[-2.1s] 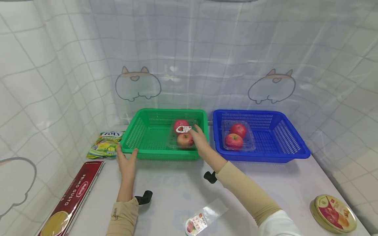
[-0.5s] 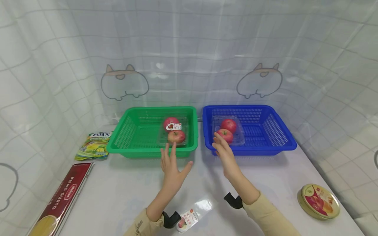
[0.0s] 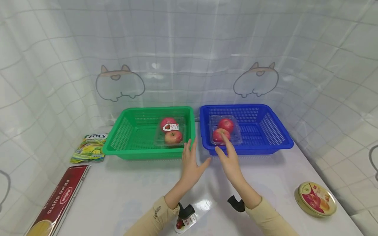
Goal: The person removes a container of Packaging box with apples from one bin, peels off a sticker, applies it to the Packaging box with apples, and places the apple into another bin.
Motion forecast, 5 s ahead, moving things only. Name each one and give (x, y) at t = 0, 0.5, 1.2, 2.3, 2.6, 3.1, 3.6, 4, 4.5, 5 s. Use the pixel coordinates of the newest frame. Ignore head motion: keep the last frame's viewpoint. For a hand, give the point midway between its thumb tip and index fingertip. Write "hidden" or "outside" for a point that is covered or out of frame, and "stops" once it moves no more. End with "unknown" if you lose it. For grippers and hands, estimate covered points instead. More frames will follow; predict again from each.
left hand: (198, 148) (209, 143) (206, 140) (205, 141) (206, 141) (206, 141) (206, 142) (206, 140) (206, 134) (203, 129)
right hand: (214, 140) (220, 143) (233, 126) (229, 127) (228, 126) (231, 125) (234, 124) (237, 121) (237, 121) (233, 121)

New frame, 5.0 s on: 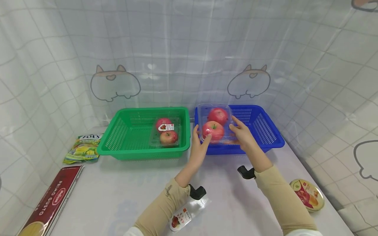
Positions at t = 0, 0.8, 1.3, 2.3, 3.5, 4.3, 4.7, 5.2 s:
clear plastic box with two red apples: (216, 125) (206, 133) (199, 144) (190, 169) (190, 176) stops
left hand: (198, 129) (177, 131) (167, 132) (158, 155) (163, 163) (153, 192) (171, 213) (181, 228)
right hand: (227, 121) (231, 119) (215, 127) (208, 156) (205, 166) (207, 161) (197, 173) (190, 179)

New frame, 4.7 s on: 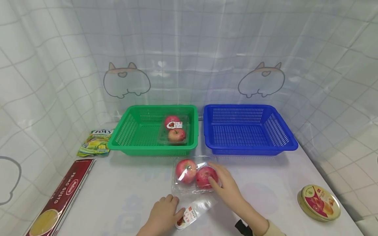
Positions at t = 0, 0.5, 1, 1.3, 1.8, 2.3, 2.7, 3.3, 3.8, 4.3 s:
white fruit label sticker: (187, 218) (193, 220) (190, 222) (188, 225) (185, 206) (188, 195) (190, 202) (189, 209) (193, 198) (195, 170)
clear sticker backing sheet: (198, 209) (200, 214) (202, 221) (200, 228) (189, 212) (195, 200) (194, 207) (200, 220) (195, 214) (195, 216)
left hand: (176, 211) (186, 226) (188, 222) (188, 226) (185, 211) (176, 192) (180, 199) (179, 203) (169, 209) (179, 174)
right hand: (203, 172) (196, 179) (192, 183) (189, 187) (182, 202) (186, 193) (182, 204) (181, 205) (191, 191) (195, 166)

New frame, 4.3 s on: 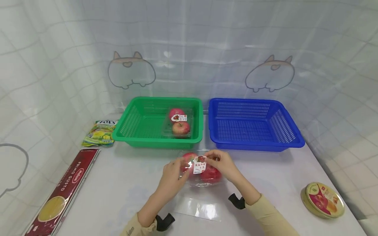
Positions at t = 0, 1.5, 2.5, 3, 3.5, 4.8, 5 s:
white fruit label sticker: (200, 165) (200, 166) (199, 165) (199, 167) (203, 166) (205, 160) (201, 157)
left hand: (183, 168) (192, 164) (177, 155) (177, 158) (172, 154) (178, 168) (175, 166)
right hand: (199, 160) (198, 165) (213, 158) (213, 161) (216, 154) (219, 134) (219, 136)

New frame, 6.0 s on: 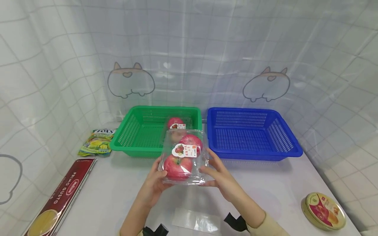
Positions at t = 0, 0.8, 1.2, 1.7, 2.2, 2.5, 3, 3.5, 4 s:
clear plastic box with two red apples: (184, 157) (165, 133) (158, 129) (150, 125) (146, 126) (143, 130) (145, 134) (145, 135) hidden
white fruit label sticker: (184, 151) (166, 126) (159, 121) (150, 118) (147, 119) (142, 123) (144, 129) (143, 131) hidden
left hand: (160, 163) (126, 146) (109, 144) (108, 146) stops
right hand: (199, 158) (177, 132) (169, 127) (159, 123) (154, 124) (149, 127) (146, 132) (143, 134) unknown

